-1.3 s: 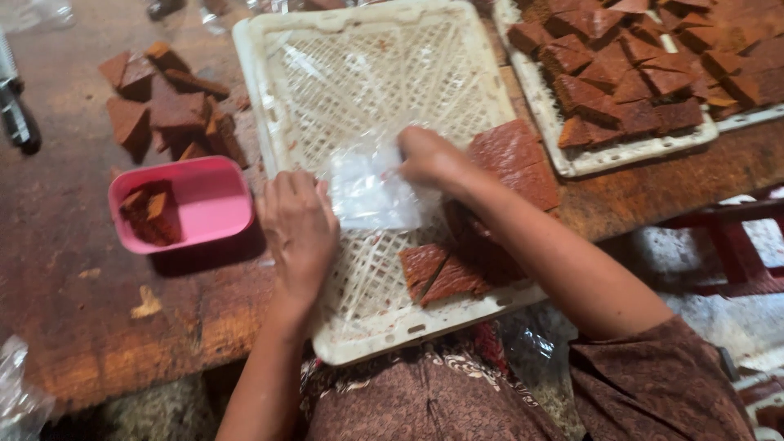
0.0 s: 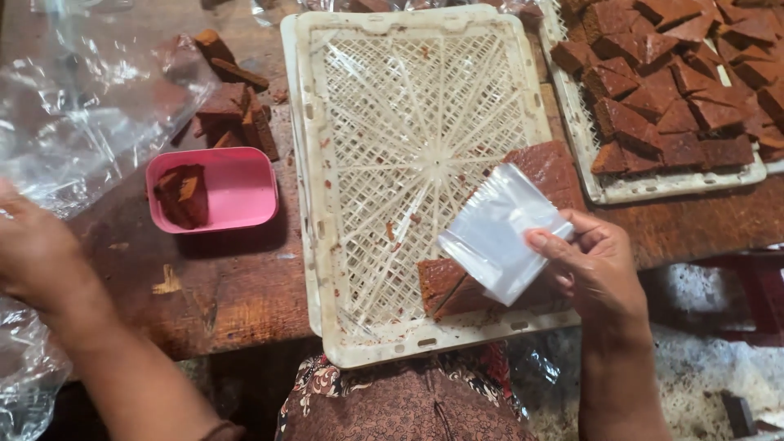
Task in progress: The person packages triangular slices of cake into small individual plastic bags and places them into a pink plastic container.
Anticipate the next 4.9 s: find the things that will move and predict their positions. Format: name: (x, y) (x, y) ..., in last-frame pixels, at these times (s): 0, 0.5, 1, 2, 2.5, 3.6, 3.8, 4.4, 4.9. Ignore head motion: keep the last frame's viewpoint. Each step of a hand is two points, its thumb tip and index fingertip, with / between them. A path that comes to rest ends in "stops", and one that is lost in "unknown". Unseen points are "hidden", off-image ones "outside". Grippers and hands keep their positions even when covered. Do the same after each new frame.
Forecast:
stack of small clear plastic bags: (505, 233) (469, 253) (482, 224) (491, 274) (485, 265) (537, 244) (569, 267) (606, 254) (609, 253)
crinkled clear plastic wrapper: (92, 123) (110, 146) stops
left hand: (2, 184)/(19, 223) (456, 261)/(452, 230) (472, 266)/(467, 253) (475, 240)/(471, 232) (444, 249)/(440, 241) (495, 289)/(494, 276) (484, 286)/(490, 297) (471, 268)/(468, 247) (435, 253)/(442, 231)
right hand: (529, 237)/(545, 241) (492, 261)/(499, 257) (541, 268)/(514, 246) (537, 292)/(521, 286) (516, 249)/(517, 241) (542, 229)/(535, 216) (598, 227)/(577, 265) (628, 252)/(636, 262) (613, 233)/(615, 256)

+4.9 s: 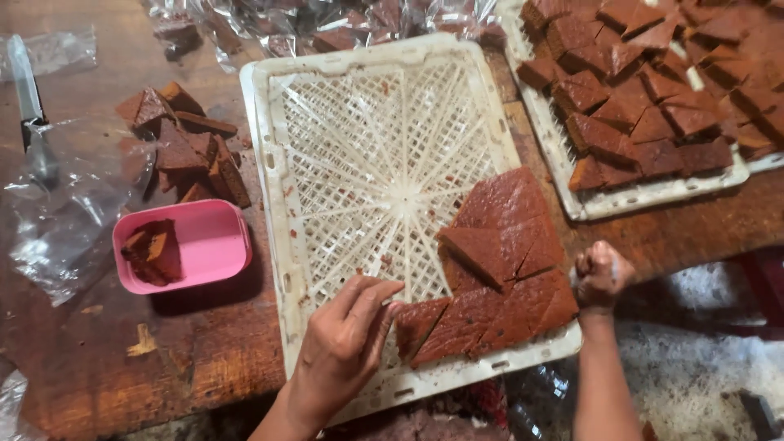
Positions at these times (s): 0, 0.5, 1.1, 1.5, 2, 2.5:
stack of small clear plastic bags: (594, 269) (642, 233) (391, 253) (328, 242) (220, 237) (214, 232)
left hand: (395, 303)/(400, 281) (416, 294)/(417, 274) (386, 268)/(375, 223) (323, 256)/(316, 238) (202, 275)/(254, 264) (228, 234)/(223, 263)
right hand: (596, 248)/(600, 272) (716, 176)/(690, 185) (406, 170)/(399, 148) (341, 239)/(355, 236) (201, 210)/(224, 209) (374, 261)/(358, 240)

